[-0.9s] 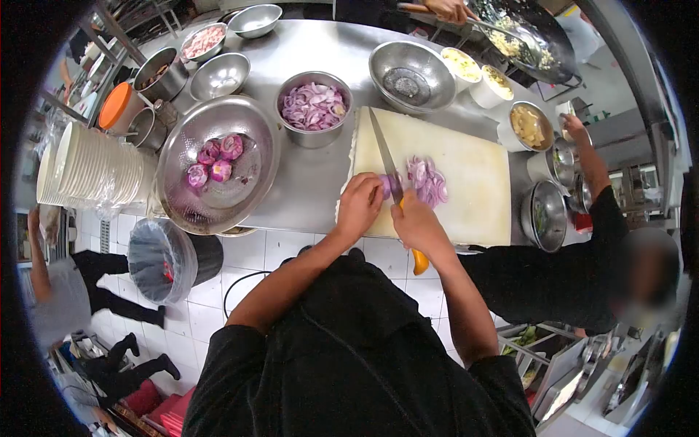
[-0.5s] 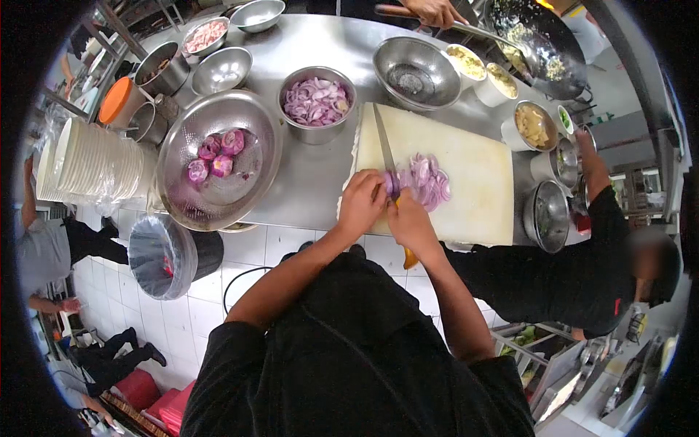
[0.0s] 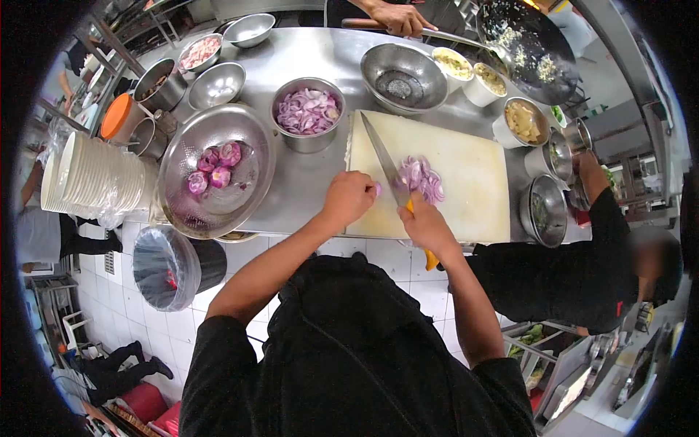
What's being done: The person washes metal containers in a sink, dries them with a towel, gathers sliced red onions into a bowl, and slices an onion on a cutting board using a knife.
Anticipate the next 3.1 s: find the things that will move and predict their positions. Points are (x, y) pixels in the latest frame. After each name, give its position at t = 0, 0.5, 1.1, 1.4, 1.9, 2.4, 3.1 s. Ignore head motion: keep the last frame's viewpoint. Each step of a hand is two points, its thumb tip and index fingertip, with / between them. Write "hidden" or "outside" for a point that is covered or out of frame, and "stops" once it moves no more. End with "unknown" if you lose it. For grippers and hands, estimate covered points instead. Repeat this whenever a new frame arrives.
knife with yellow handle: (400, 190) (389, 194) (391, 198) (392, 199) (386, 190) stops
right hand: (402, 209)/(413, 200) (388, 212)/(398, 204) (391, 216)/(400, 213) (392, 215)/(401, 212) (385, 209)/(395, 204) stops

